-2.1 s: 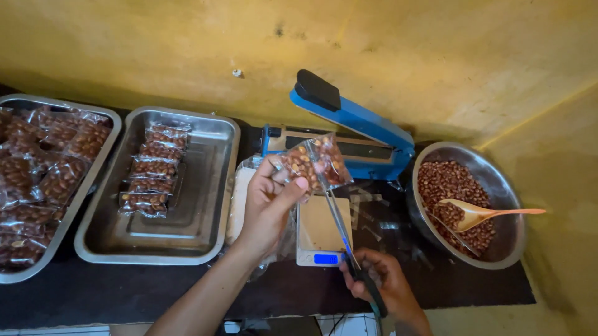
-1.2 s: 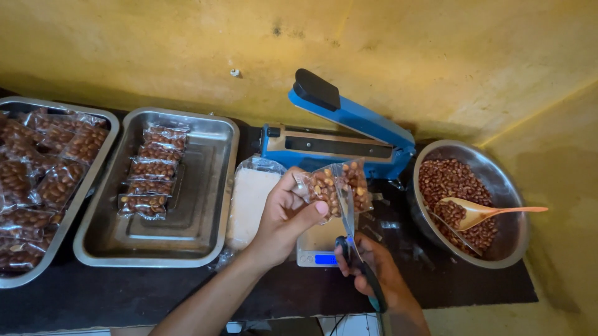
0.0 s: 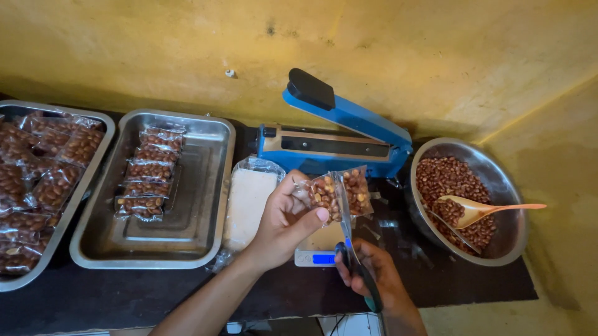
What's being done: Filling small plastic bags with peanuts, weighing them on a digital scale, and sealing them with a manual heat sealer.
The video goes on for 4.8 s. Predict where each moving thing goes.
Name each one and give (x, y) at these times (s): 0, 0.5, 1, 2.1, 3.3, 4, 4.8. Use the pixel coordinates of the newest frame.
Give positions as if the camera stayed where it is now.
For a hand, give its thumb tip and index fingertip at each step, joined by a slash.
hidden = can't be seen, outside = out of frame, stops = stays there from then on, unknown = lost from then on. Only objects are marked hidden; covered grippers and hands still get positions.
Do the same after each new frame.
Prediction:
scissors with black and teal handles: (348, 243) (349, 246) (349, 248) (348, 248) (383, 234) hidden hidden
small sealed peanut packet: (323, 195) (323, 195) (322, 194) (327, 194) (330, 204) (326, 207) (327, 199)
small sealed peanut packet: (356, 191) (356, 194) (352, 197) (352, 198) (355, 209) (362, 216) (354, 213)
left hand: (326, 212)/(311, 202) (325, 211)/(313, 201) (326, 210)/(311, 202) (331, 207)/(326, 200) (345, 217)/(337, 194) (347, 221)/(344, 205) (337, 208)/(330, 195)
right hand: (355, 280)/(336, 260) (349, 281)/(341, 260) (343, 274)/(340, 266) (343, 273)/(339, 269) (396, 248)/(396, 236) (363, 212)/(362, 208) (356, 208)/(360, 192)

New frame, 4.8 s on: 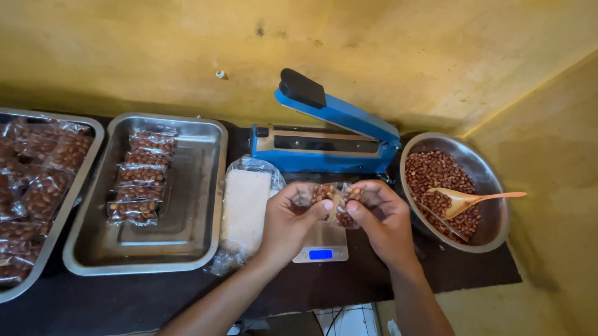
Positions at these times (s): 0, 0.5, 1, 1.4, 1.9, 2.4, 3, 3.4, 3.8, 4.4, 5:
small sealed peanut packet: (321, 194) (293, 173) (298, 175) (304, 179) (305, 180) (312, 182) (324, 186) (182, 204) (156, 201) (310, 214) (317, 213)
small sealed peanut packet: (349, 206) (329, 210) (320, 213) (320, 213) (320, 213) (320, 213) (280, 207) (127, 243) (140, 225) (127, 228) (127, 228)
left hand: (331, 202)/(324, 191) (304, 183)/(293, 161) (306, 182)/(300, 163) (310, 186)/(307, 167) (310, 188)/(305, 165) (315, 193)/(307, 165) (284, 226)/(251, 189) (118, 266)/(102, 254) (138, 245)/(130, 224) (289, 214)/(292, 180) (297, 203)/(301, 188)
right hand: (350, 202)/(353, 187) (327, 208)/(329, 196) (345, 178)/(340, 174) (342, 208)/(345, 200) (366, 197)/(364, 196) (332, 192)/(333, 182) (310, 199)/(312, 179) (178, 218)/(168, 207) (138, 207)/(125, 187) (319, 201)/(319, 199) (353, 180)/(351, 184)

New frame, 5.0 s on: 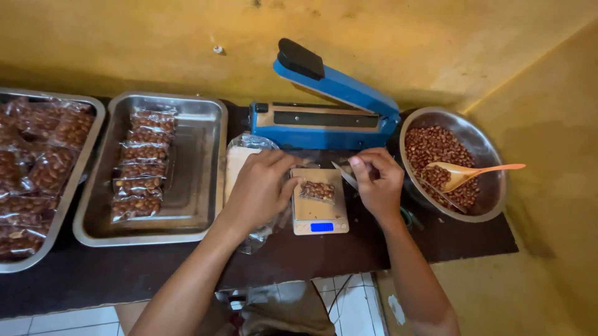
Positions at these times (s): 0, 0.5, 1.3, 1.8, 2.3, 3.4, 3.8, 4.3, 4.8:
small sealed peanut packet: (318, 190) (318, 190) (261, 200) (135, 213) hidden (138, 217) stops
small clear plastic bag: hidden hidden hidden hidden hidden hidden (265, 220) (312, 178) (316, 142)
left hand: (298, 180)/(302, 165) (279, 193)/(295, 174) (256, 210)/(256, 195) (108, 229)/(110, 220) (175, 218)/(161, 215) (227, 205)/(229, 204) (249, 227)/(247, 193) (307, 187)/(314, 155) (309, 150)/(313, 107)
right hand: (353, 157)/(351, 161) (337, 171)/(335, 170) (269, 207)/(267, 196) (148, 215)/(136, 206) (250, 235)/(248, 227) (252, 213)/(258, 214) (280, 212)/(276, 212) (324, 177)/(327, 162) (327, 138)/(322, 125)

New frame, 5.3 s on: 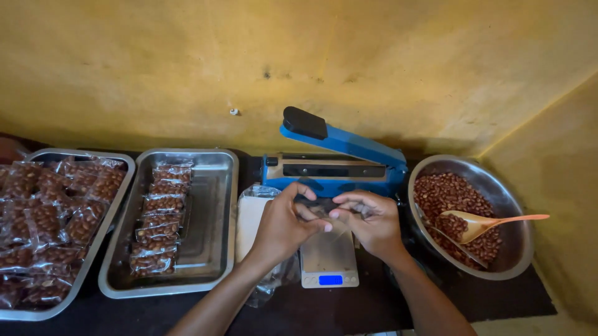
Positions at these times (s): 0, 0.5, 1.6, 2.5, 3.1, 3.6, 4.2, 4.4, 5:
small clear plastic bag: (322, 211) (325, 216) (326, 215) (327, 219) (334, 225) (344, 226) (379, 227) (393, 228) (457, 206)
metal spoon: (458, 245) (458, 245) (458, 245) (458, 245) (458, 245) (458, 245) (458, 245) (458, 245) (441, 232)
left hand: (330, 229)/(316, 201) (327, 226)/(322, 197) (321, 224)/(325, 182) (323, 211)/(318, 213) (336, 230)/(334, 218) (349, 240)/(349, 228) (359, 228)/(357, 230) (394, 240)/(389, 222) (450, 201)/(454, 201)
right hand: (334, 210)/(336, 197) (328, 210)/(331, 188) (329, 214)/(330, 218) (330, 205)/(336, 214) (321, 231)/(318, 216) (324, 230)/(326, 229) (332, 234)/(337, 229) (378, 226)/(379, 232) (452, 239)/(448, 232)

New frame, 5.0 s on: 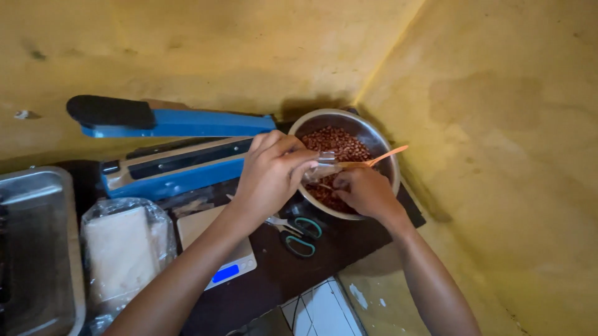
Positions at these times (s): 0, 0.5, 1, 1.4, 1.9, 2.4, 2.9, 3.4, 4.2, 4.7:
small clear plastic bag: (322, 165) (343, 148) (341, 155) (340, 166) (337, 173) (330, 154) (332, 152) (334, 155) (295, 181) (210, 206)
metal spoon: (329, 188) (338, 171) (377, 166) (378, 164) (374, 159) (339, 170) (376, 157) (377, 149) (338, 167) (306, 182)
left hand: (315, 162)/(319, 160) (337, 144)/(341, 143) (329, 153)/(331, 153) (333, 164)/(333, 163) (333, 162)/(330, 160) (322, 150)/(321, 148) (320, 153)/(319, 149) (322, 157)/(322, 156) (284, 158)/(300, 161) (206, 203)/(201, 196)
right hand: (339, 191)/(335, 185) (347, 177)/(347, 179) (382, 177)/(377, 170) (392, 173)/(386, 170) (385, 171)/(382, 167) (343, 176)/(342, 172) (382, 168)/(378, 161) (384, 163)/(383, 157) (318, 167)/(317, 164) (211, 191)/(213, 178)

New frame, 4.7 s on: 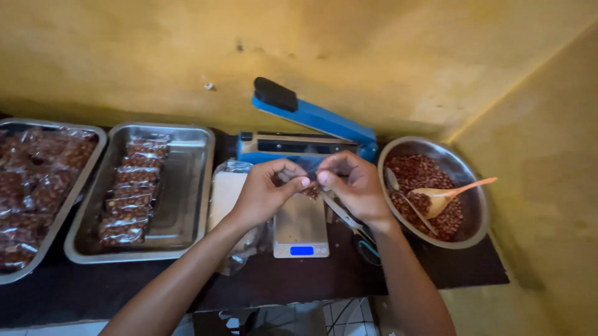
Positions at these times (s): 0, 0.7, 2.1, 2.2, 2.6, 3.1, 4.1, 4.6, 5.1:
small clear plastic bag: (313, 185) (302, 199) (327, 195) (351, 193) (429, 190) (446, 197) (447, 204) (444, 208) (445, 214)
left hand: (312, 181)/(309, 175) (281, 216)/(286, 192) (330, 217)/(332, 189) (352, 212)/(354, 196) (424, 205)/(426, 201) (448, 199)/(447, 202) (449, 200)/(448, 208) (445, 199)/(447, 206) (455, 203)/(451, 204)
right hand: (318, 173)/(322, 164) (317, 186)/(314, 172) (347, 189)/(349, 185) (379, 182)/(383, 167) (434, 208)/(437, 208) (443, 205)/(443, 209) (449, 205)/(449, 208) (443, 203)/(442, 201) (446, 200)/(442, 202)

